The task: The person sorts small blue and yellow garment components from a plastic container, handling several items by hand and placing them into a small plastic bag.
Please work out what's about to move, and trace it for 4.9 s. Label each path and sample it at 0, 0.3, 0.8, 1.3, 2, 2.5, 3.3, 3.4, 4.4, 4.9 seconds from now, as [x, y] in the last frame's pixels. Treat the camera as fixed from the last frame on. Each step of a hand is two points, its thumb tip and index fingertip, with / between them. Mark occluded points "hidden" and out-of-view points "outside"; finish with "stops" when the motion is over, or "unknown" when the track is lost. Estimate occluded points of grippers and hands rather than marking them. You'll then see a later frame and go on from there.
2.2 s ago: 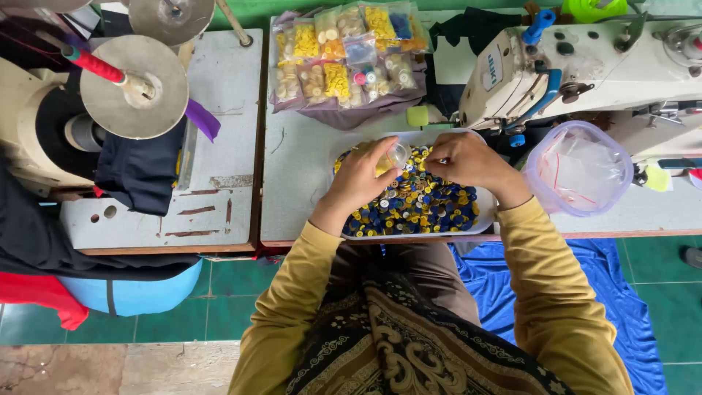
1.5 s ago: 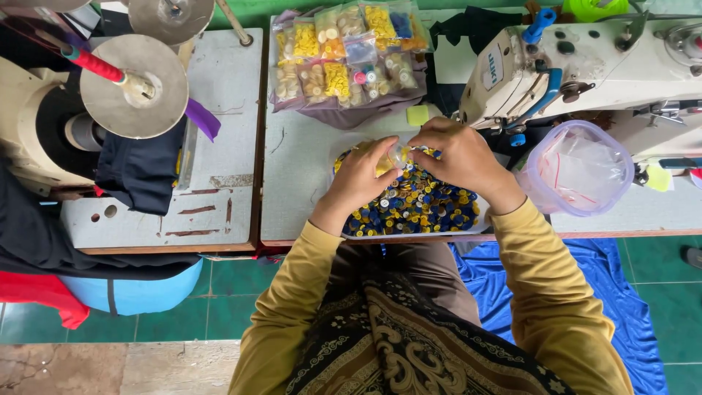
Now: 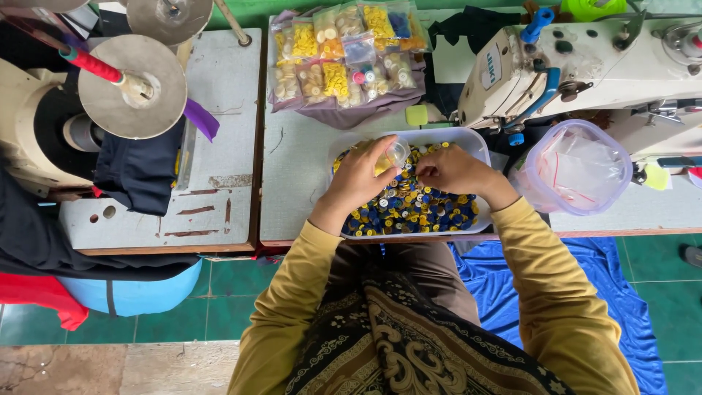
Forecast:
right hand: [419, 180]/[411, 177] [422, 175]/[416, 172] [434, 176]/[427, 178] [427, 184]/[420, 177] [419, 150]/[416, 145] [441, 177]/[437, 185] [435, 176]/[434, 176] [439, 171]/[437, 174] [432, 181]/[427, 176] [425, 172]/[420, 171]

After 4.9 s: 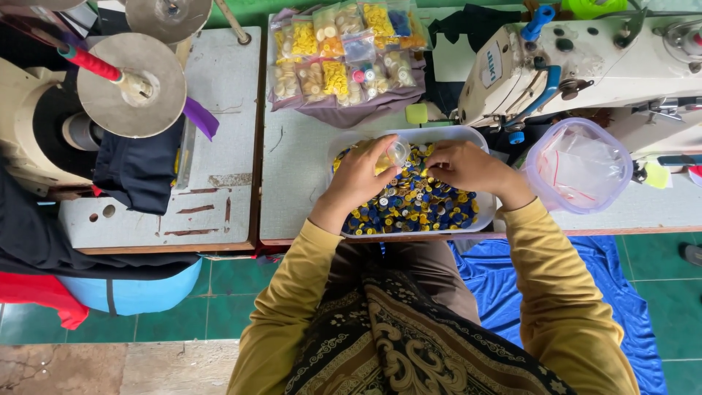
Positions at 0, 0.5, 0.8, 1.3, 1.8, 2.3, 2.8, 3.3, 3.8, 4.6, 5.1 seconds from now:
right hand: [426, 171]/[421, 170] [415, 186]/[405, 180] [419, 158]/[415, 158] [432, 149]/[424, 147] [435, 156]/[435, 151] [430, 160]/[427, 156] [432, 152]/[430, 151] [412, 150]/[407, 144] [434, 177]/[431, 179] [427, 164]/[417, 166] [427, 175]/[421, 176]

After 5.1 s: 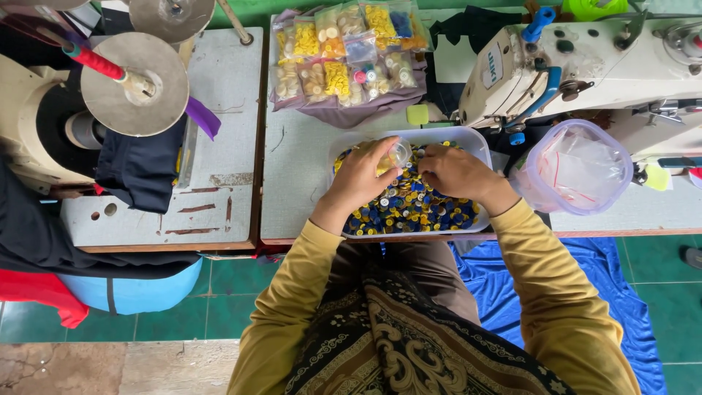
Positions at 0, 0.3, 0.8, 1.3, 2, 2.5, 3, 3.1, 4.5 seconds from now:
right hand: [427, 176]/[422, 176] [417, 151]/[411, 148] [427, 169]/[421, 169] [420, 177]/[417, 176] [427, 162]/[418, 152] [431, 156]/[427, 156] [423, 166]/[422, 166] stops

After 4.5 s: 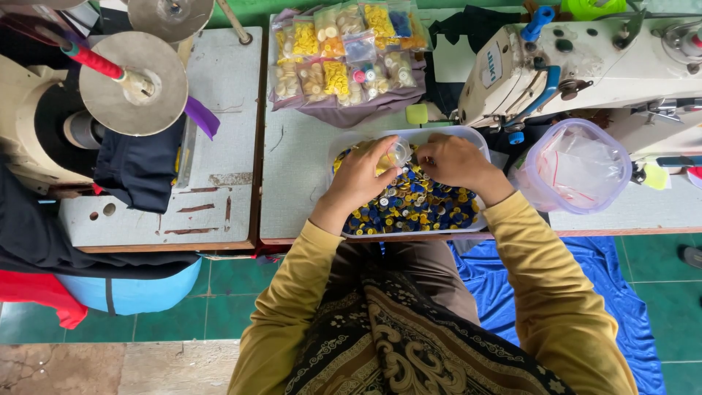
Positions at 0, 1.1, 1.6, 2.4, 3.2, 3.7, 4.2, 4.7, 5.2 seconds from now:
right hand: [423, 164]/[421, 166] [420, 171]/[418, 172] [430, 174]/[425, 177] [422, 168]/[416, 168] [426, 162]/[415, 164] [428, 162]/[425, 167] [418, 173]/[416, 173] [421, 157]/[416, 156] [443, 146]/[434, 148]

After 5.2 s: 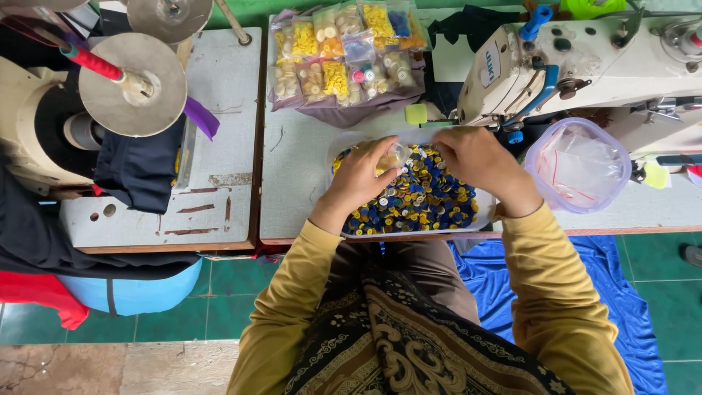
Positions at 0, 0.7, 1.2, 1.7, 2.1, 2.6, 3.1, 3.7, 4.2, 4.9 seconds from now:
right hand: [442, 146]/[434, 148] [448, 143]/[436, 142] [417, 179]/[412, 176] [424, 168]/[415, 169] [414, 151]/[410, 148] [421, 183]/[409, 184] [420, 180]/[413, 180] [411, 144]/[407, 143] [429, 164]/[428, 159] [433, 168]/[434, 167]

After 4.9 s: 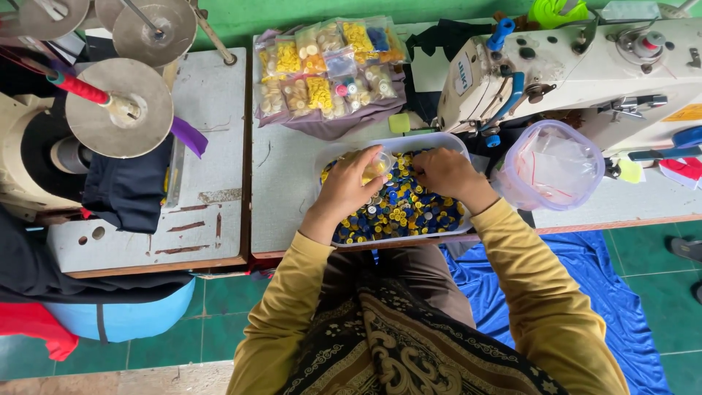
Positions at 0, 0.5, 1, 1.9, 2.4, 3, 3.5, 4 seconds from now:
right hand: [419, 175]/[420, 174] [447, 170]/[448, 176] [438, 164]/[439, 169] [429, 154]/[418, 154] [410, 160]/[398, 163] [417, 165]/[419, 163] [427, 167]/[426, 172] [426, 172]/[417, 174]

